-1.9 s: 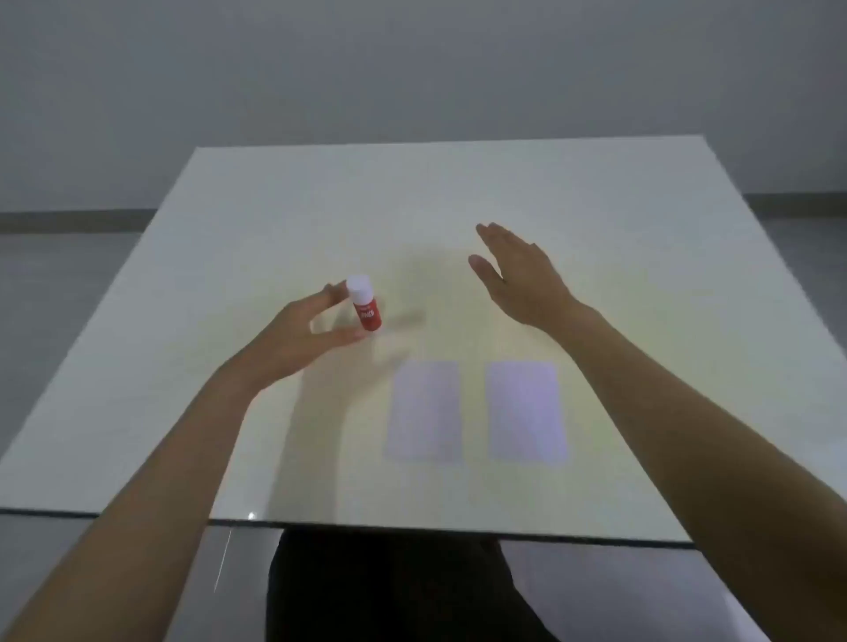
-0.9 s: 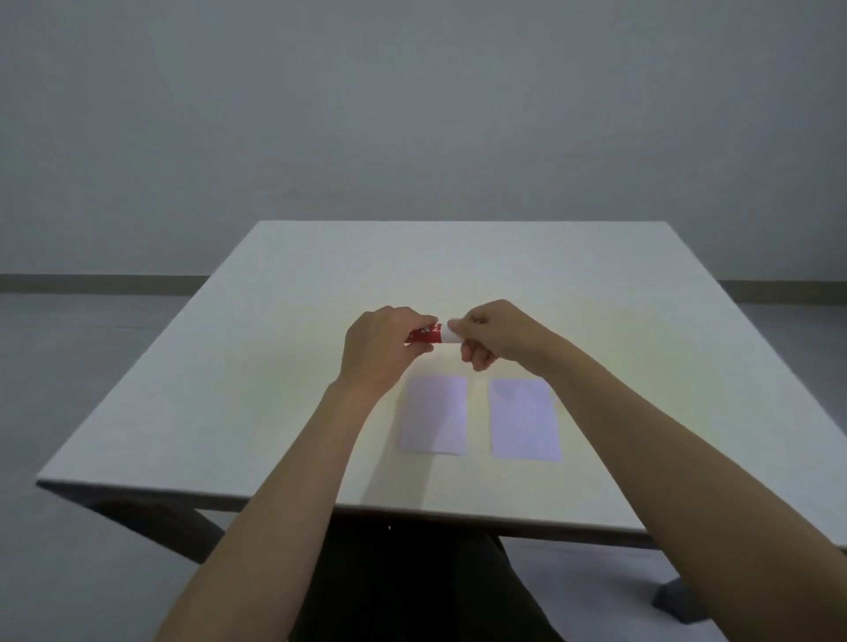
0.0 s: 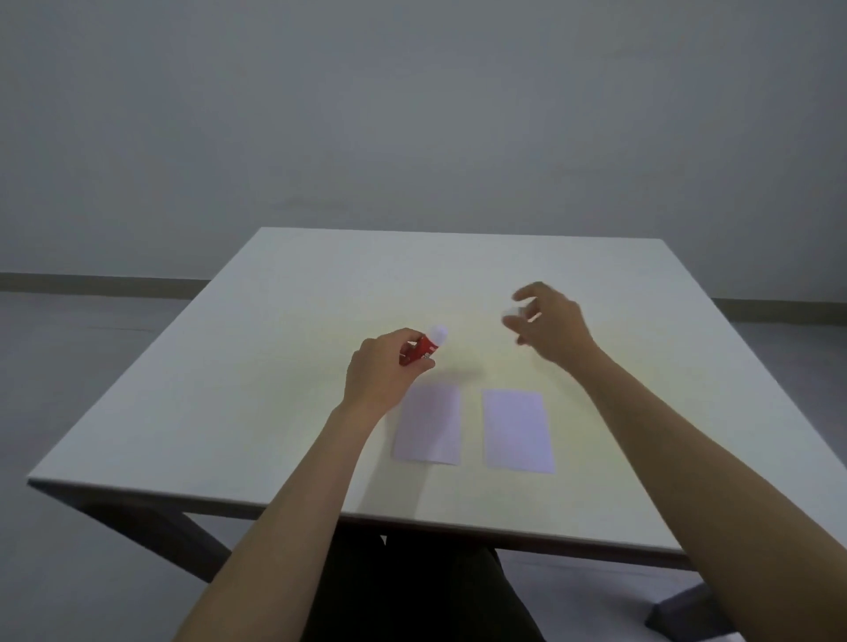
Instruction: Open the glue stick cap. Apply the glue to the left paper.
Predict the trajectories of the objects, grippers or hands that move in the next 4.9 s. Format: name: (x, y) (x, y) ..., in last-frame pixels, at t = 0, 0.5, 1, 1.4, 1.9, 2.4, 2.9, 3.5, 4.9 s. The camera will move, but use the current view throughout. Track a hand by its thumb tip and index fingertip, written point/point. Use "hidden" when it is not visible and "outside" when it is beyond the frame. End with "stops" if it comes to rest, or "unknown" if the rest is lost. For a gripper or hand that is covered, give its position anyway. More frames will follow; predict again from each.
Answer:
red and white glue stick: (417, 351) (421, 347) (437, 319) (438, 314) (444, 329) (476, 358) (444, 409) (460, 429) (445, 413)
white glue stick cap: (513, 315) (538, 332) (563, 350) stops
left hand: (431, 358)/(428, 347) (422, 344)/(424, 339) (440, 310)/(440, 310) (440, 308)/(440, 307) (443, 325)/(445, 320) (413, 422)/(407, 364) (414, 455)/(413, 380) stops
right hand: (506, 319)/(513, 308) (543, 350)/(561, 312) (461, 330)/(451, 354) (457, 326)/(448, 337) (467, 328)/(460, 369) (476, 358)/(468, 352) (441, 406)/(433, 396) (459, 428)/(442, 420) (442, 412)/(428, 402)

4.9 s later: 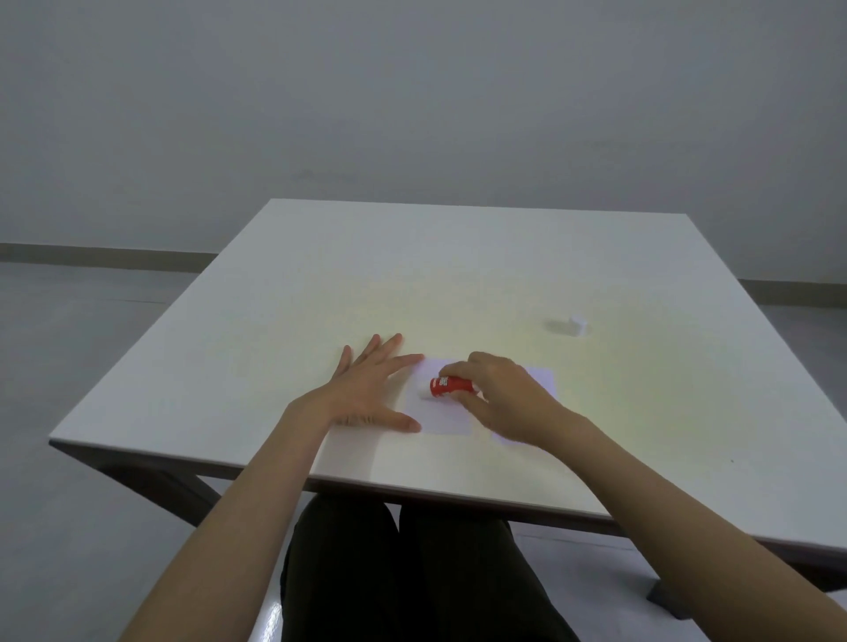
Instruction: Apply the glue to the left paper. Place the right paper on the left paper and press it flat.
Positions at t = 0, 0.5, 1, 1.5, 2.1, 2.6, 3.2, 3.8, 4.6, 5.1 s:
red and white glue stick: (453, 385) (488, 417) (523, 375) (498, 347) (376, 285) (377, 303) stops
pale lavender paper sheet: (439, 400) (439, 400) (439, 400) (439, 400) (439, 400) (439, 400) (439, 400) (428, 400) (506, 340) (518, 327)
left hand: (418, 429)/(420, 353) (418, 428)/(420, 352) (419, 426)/(423, 351) (440, 350)/(440, 328) (378, 279)/(382, 297) (377, 302)/(381, 317) (385, 308)/(360, 289) (366, 321)/(353, 310) (507, 338)/(506, 334) (510, 348)/(508, 320)
right hand: (450, 384)/(436, 374) (488, 418)/(468, 403) (524, 376)/(510, 367) (505, 346)/(485, 351) (532, 370)/(532, 351) (483, 388)/(483, 372) (443, 441)/(455, 433) (473, 449)/(465, 458) (522, 352)/(506, 353) (546, 344)/(530, 354)

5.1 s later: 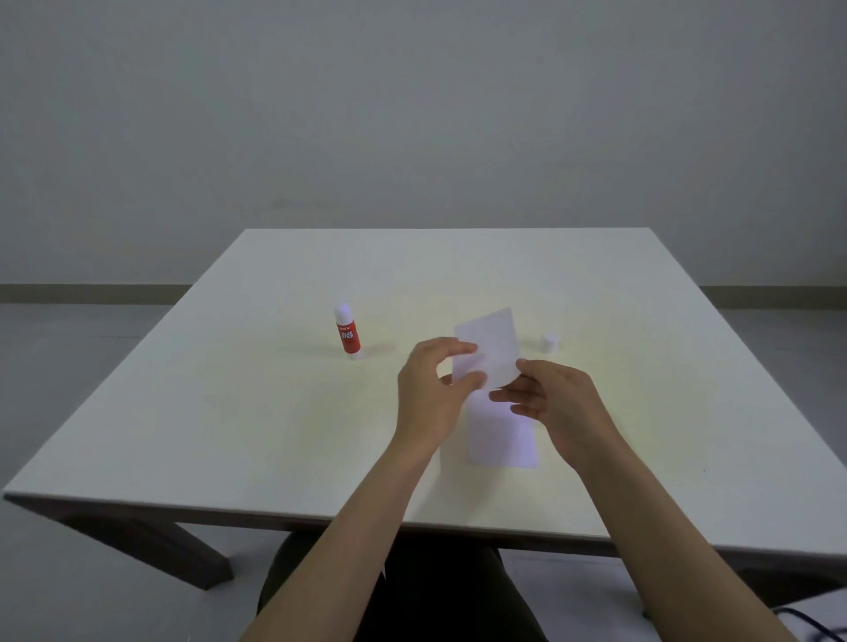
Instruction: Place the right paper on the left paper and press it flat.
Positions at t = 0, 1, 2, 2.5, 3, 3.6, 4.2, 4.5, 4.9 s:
pale lavender paper sheet: (487, 349) (502, 411) (501, 426) (476, 427) (437, 426) stops
left hand: (481, 370)/(477, 343) (476, 409)/(469, 417) (474, 424)/(462, 409) (456, 440)/(457, 393) (422, 457)/(426, 386) stops
right hand: (516, 364)/(501, 375) (530, 420)/(538, 433) (538, 431)/(543, 431) (507, 423)/(505, 398) (460, 472)/(436, 440) (449, 495)/(432, 462) (463, 507)/(458, 462) (439, 454)/(431, 405) (440, 493)/(434, 440)

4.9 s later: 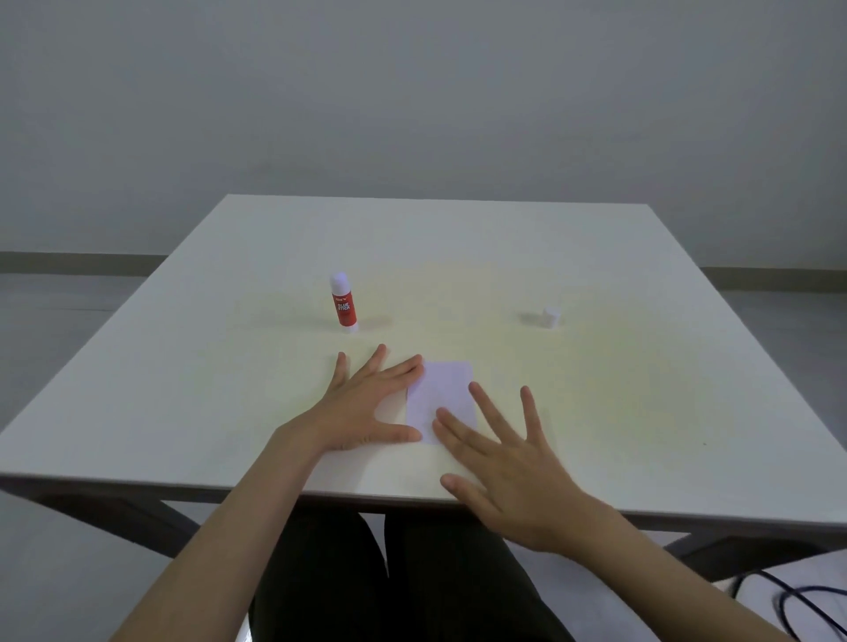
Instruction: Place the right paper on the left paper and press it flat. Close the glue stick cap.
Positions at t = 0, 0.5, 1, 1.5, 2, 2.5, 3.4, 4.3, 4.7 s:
red and white glue stick: (344, 303) (344, 303) (344, 303) (344, 303) (344, 303) (344, 303) (429, 318) (430, 307) (420, 294)
left hand: (422, 430)/(423, 358) (422, 429)/(423, 358) (423, 430)/(424, 358) (423, 433)/(422, 358) (422, 432)/(423, 358) (418, 397)/(415, 337) (439, 318)/(448, 310) (444, 299)/(443, 289) (439, 289)/(428, 275)
right hand: (445, 468)/(435, 416) (428, 453)/(416, 401) (426, 428)/(416, 374) (449, 423)/(442, 369) (463, 443)/(452, 382) (449, 418)/(455, 392) (435, 352)/(421, 357) (426, 354)/(420, 369) (410, 331)/(425, 330)

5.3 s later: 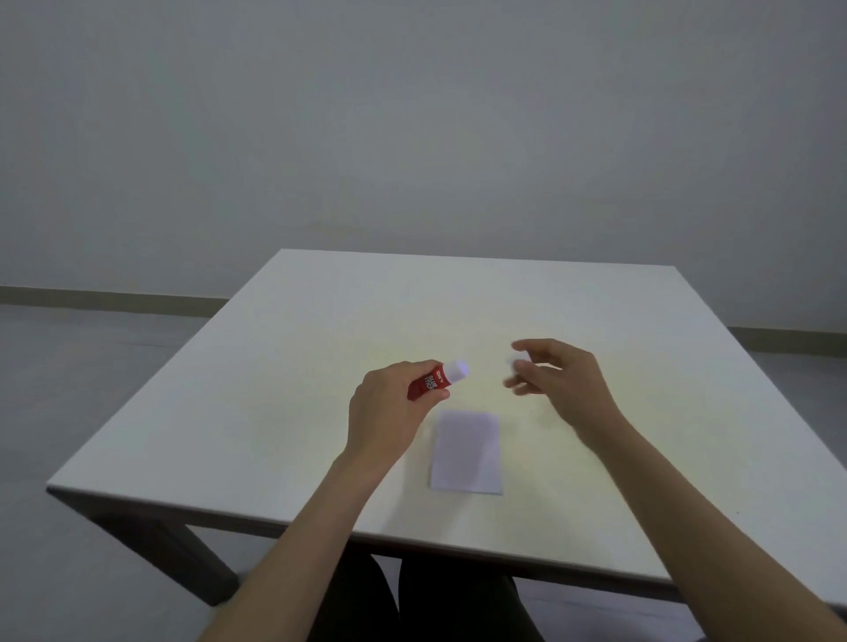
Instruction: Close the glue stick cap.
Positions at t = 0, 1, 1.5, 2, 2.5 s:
red and white glue stick: (431, 381) (432, 384) (441, 386) (397, 362) (399, 367)
white glue stick cap: (520, 361) (462, 371) (469, 365) (392, 341) (397, 347)
left hand: (447, 385)/(447, 369) (451, 383)/(449, 372) (460, 388)/(450, 375) (411, 355)/(392, 354) (413, 367)/(395, 362)
right hand: (516, 365)/(513, 352) (451, 371)/(452, 354) (448, 364)/(484, 396) (475, 403)/(473, 417) (464, 409)/(459, 423)

